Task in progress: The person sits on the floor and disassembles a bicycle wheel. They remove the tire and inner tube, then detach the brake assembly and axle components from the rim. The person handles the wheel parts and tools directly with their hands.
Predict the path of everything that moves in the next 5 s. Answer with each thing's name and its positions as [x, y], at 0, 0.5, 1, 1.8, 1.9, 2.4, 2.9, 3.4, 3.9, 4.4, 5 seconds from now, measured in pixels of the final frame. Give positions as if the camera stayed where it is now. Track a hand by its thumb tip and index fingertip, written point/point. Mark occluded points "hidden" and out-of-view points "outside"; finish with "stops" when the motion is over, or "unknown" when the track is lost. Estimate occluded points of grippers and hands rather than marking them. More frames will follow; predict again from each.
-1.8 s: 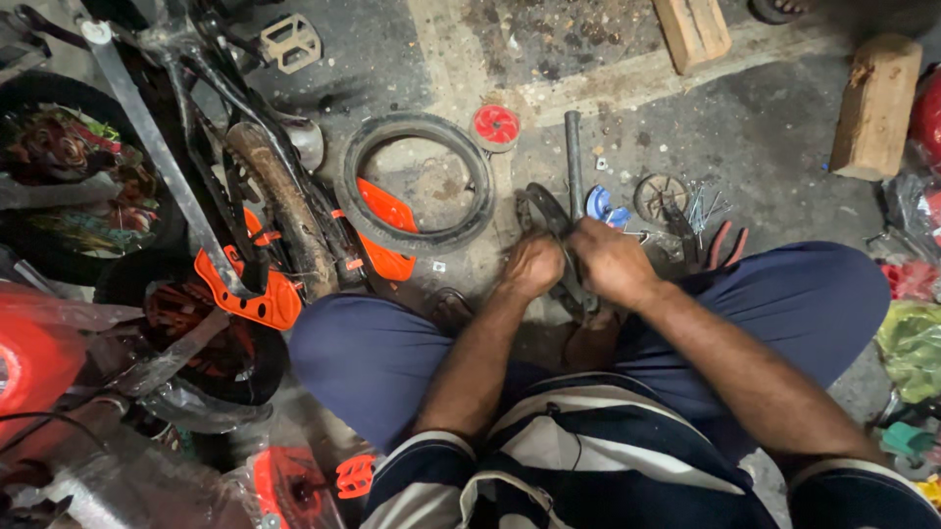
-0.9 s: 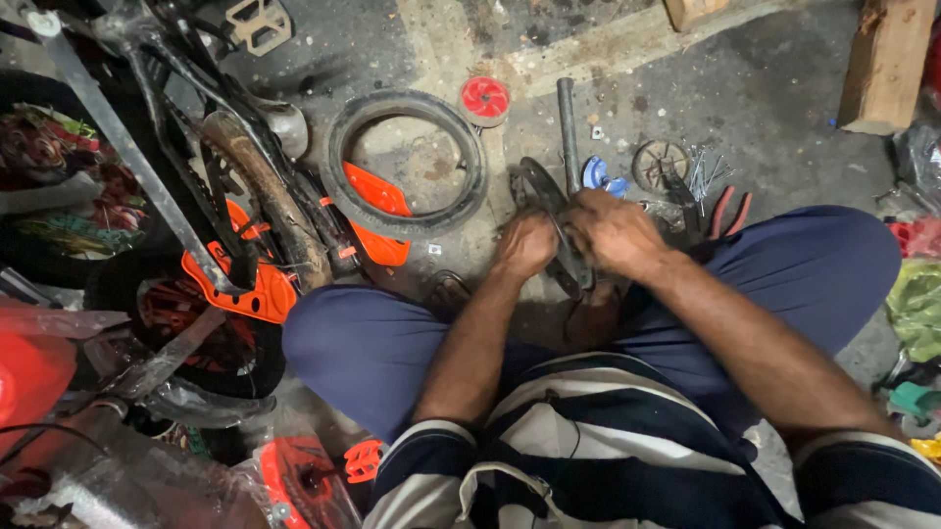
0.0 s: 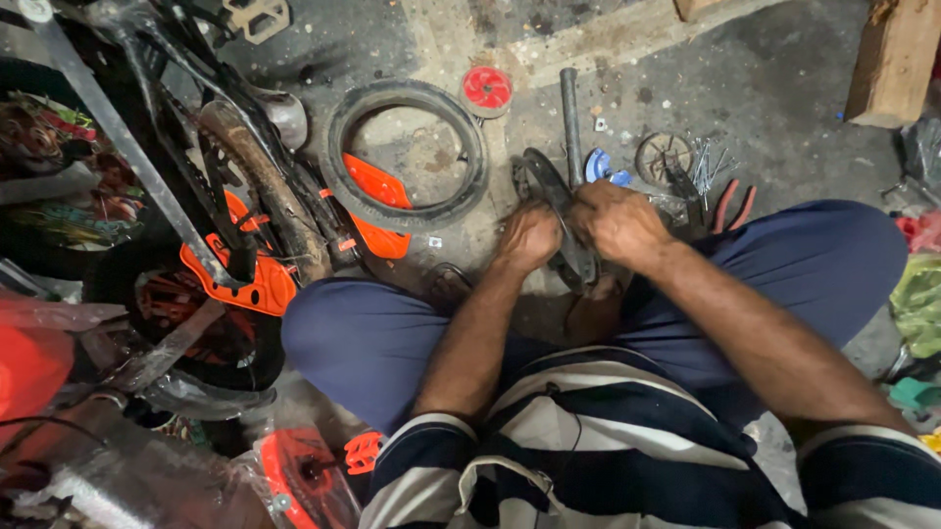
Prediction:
black bicycle wheel rim: [560, 216] [557, 216] [557, 214] [556, 214] [557, 216] [557, 216] [556, 217] [557, 217] [553, 216] [547, 219] [551, 185]
left hand: [556, 225]/[555, 222] [554, 223]/[555, 221] [555, 224]/[556, 224] [554, 222]/[555, 220] [553, 224]/[554, 223] [552, 220]/[554, 219] [552, 224]/[553, 224] [552, 227]/[552, 225] [549, 227]/[550, 224] [546, 230]/[551, 223] [525, 192]/[524, 185]
right hand: [582, 230]/[573, 216] [574, 231]/[572, 212] [579, 230]/[574, 214] [579, 228]/[574, 216] [580, 227]/[575, 214] [579, 228]/[573, 216] [579, 228]/[571, 214] [579, 228]/[570, 218] [588, 221]/[579, 200] [584, 187]/[587, 191] [573, 177]/[575, 155]

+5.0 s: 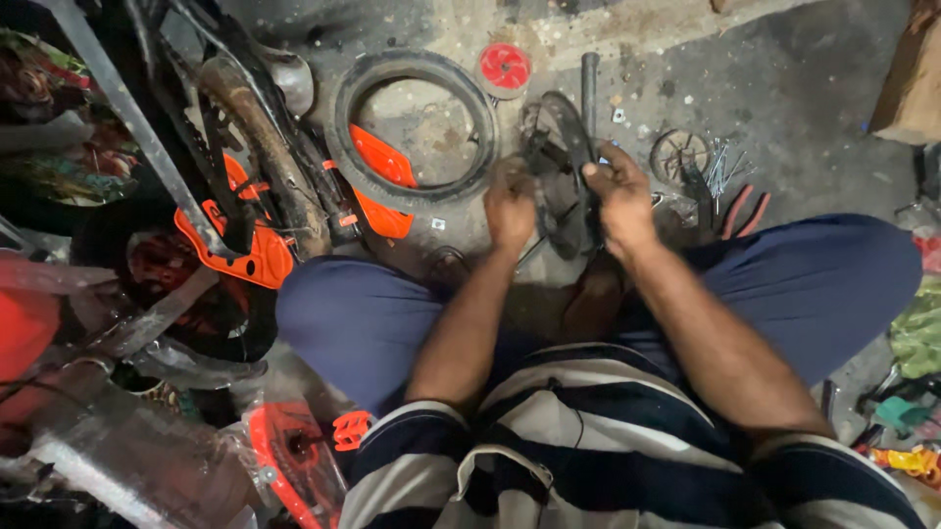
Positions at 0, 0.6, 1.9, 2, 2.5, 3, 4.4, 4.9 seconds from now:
black bicycle wheel rim: [560, 175] [523, 196] stops
wheel hub with axle and spokes: [541, 162] [520, 164] [496, 169] stops
left hand: [533, 180]/[532, 173] [527, 144]/[531, 152] [532, 166]/[491, 185] stops
right hand: [585, 169]/[588, 146] [555, 230]/[552, 202] [583, 233]/[590, 222] [586, 227]/[597, 222] [586, 229]/[600, 215] [583, 224]/[589, 220] [585, 217]/[597, 218] [592, 210]/[602, 212]

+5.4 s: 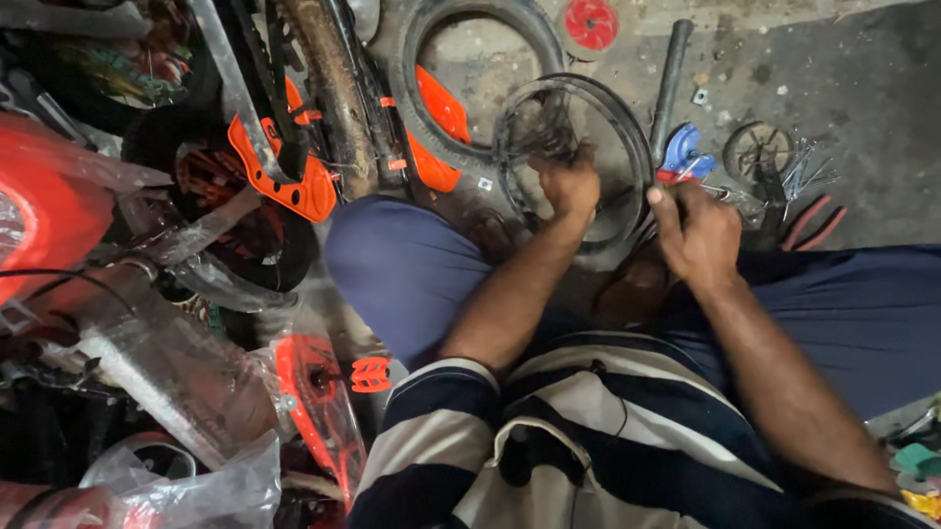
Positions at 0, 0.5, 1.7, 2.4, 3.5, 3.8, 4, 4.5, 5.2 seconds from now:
black bicycle wheel rim: [573, 165] [573, 166] [602, 149] [615, 167] [615, 176] [616, 175] [619, 178] [615, 175] [611, 169]
wheel hub with axle and spokes: [553, 140] [553, 144] [607, 164] [623, 176] [622, 180] [627, 181] [627, 182] [624, 181] [622, 176]
left hand: [590, 143]/[539, 155] [589, 144]/[544, 155] [608, 169]/[599, 132] [625, 177]/[614, 140] [621, 182]/[613, 149] [629, 183]/[619, 148] [631, 183]/[617, 146] [625, 183]/[614, 146] [620, 177]/[611, 144]
right hand: [654, 197]/[662, 195] [657, 199]/[663, 200] [711, 152]/[707, 146] [695, 183]/[699, 171] [698, 183]/[707, 177] [709, 180]/[717, 176] [715, 170]/[732, 171] [713, 187]/[717, 175] [699, 170]/[705, 171]

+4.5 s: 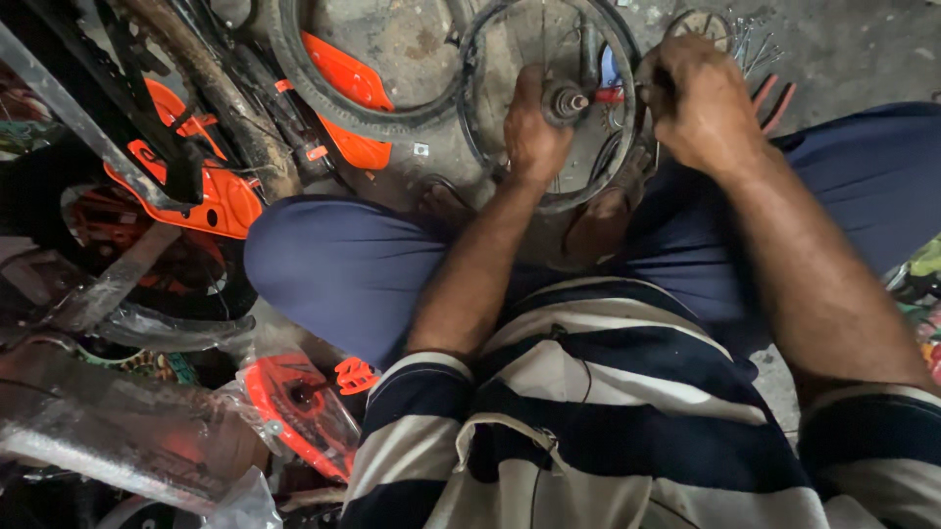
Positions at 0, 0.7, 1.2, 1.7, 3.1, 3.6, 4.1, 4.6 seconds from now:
black bicycle wheel rim: [548, 100] [544, 94] [549, 95] [540, 102] [585, 88] [566, 92] [562, 68] [563, 94]
wheel hub with axle and spokes: [563, 103] [559, 97] [563, 102] [548, 113] [592, 95] hidden hidden hidden
left hand: [565, 105]/[541, 66] [558, 99]/[539, 64] [558, 111]/[538, 66] [550, 111]/[528, 71] [604, 86]/[586, 56] [573, 75]/[579, 68] [580, 80]/[589, 59] [582, 88]/[592, 63]
right hand: [654, 87]/[655, 72] [636, 70]/[644, 69] [642, 63]/[651, 63] [621, 111]/[639, 100] [607, 120]/[623, 67] [621, 95]/[607, 108] [603, 75]/[622, 63] [598, 89]/[603, 73]

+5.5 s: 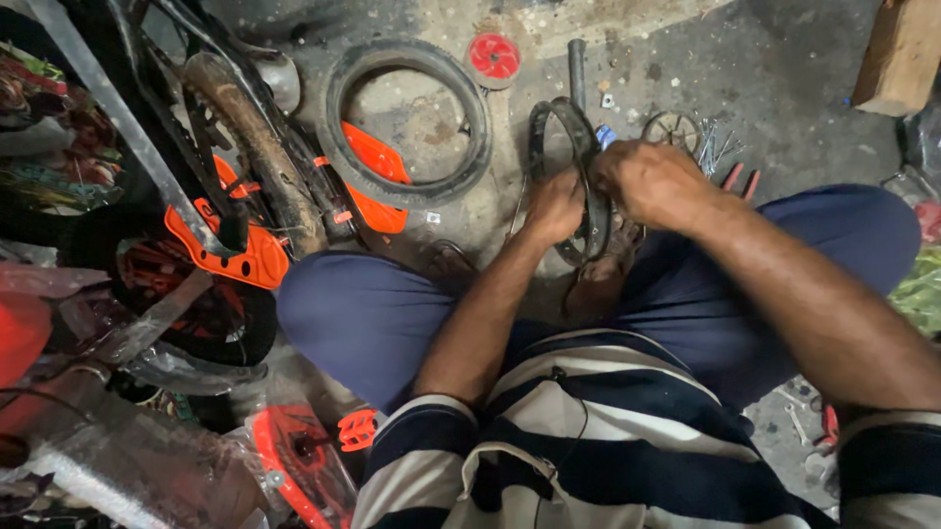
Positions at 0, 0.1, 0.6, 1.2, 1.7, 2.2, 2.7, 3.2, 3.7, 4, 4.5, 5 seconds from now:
black bicycle wheel rim: [569, 181] [567, 182] [568, 183] [571, 184] [580, 181] [576, 182] [569, 182] [593, 134] [564, 145] [564, 145] [561, 156] [544, 150]
wheel hub with axle and spokes: hidden hidden hidden hidden hidden hidden hidden [530, 173] [491, 153] [489, 150] [486, 155] [535, 170]
left hand: [581, 180]/[587, 167] [582, 180]/[588, 166] [582, 183]/[589, 171] [583, 188]/[594, 174] [587, 189]/[591, 180] [587, 190]/[591, 178] [575, 183]/[578, 177] [511, 144]/[522, 140] [450, 137]/[458, 124] [449, 137]/[459, 124] [449, 139]/[462, 129] [511, 117]/[526, 108]
right hand: [607, 187]/[597, 171] [603, 188]/[603, 171] [615, 160]/[607, 156] [590, 155]/[605, 148] [599, 157]/[608, 150] [602, 159]/[604, 152] [594, 168]/[591, 186] [654, 91]/[637, 98] [640, 185]/[648, 180] [631, 167]/[638, 150] [566, 211]/[557, 190] [556, 196]/[543, 158]

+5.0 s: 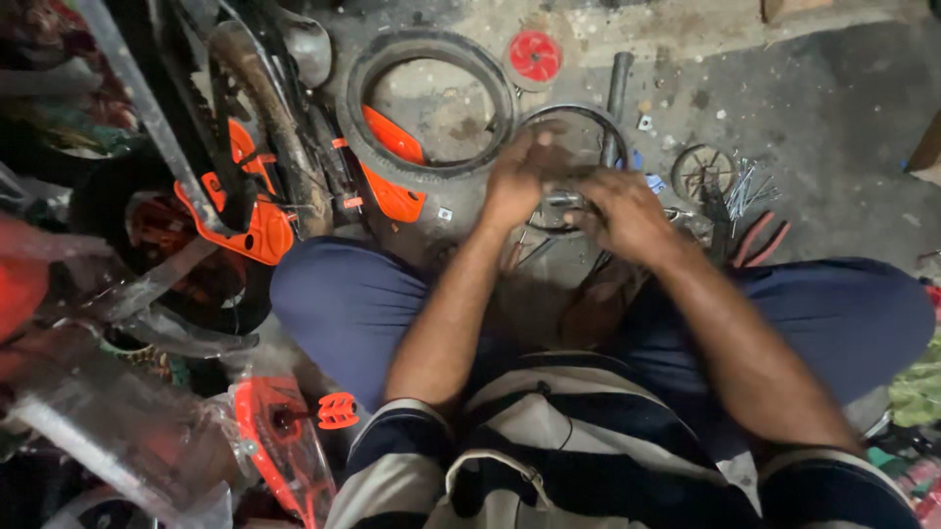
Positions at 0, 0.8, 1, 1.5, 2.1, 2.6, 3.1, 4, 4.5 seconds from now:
wheel hub with axle and spokes: [560, 191] [568, 182] [563, 185] [569, 184] [569, 189] [575, 189] [575, 188] [559, 190] [574, 210]
left hand: [546, 136]/[562, 129] [564, 196]/[539, 157] [565, 194]/[556, 163] [581, 208]/[565, 159] [578, 212]/[567, 162] [578, 214]/[574, 164] [558, 204]/[565, 162] [552, 181]/[551, 166] [580, 210]/[585, 191]
right hand: [576, 220]/[570, 181] [592, 192]/[591, 183] [582, 223]/[583, 199] [609, 191]/[608, 183] [592, 220]/[597, 206] [623, 197]/[616, 178] [607, 180]/[617, 157] [602, 192]/[606, 178] [600, 193]/[605, 179]

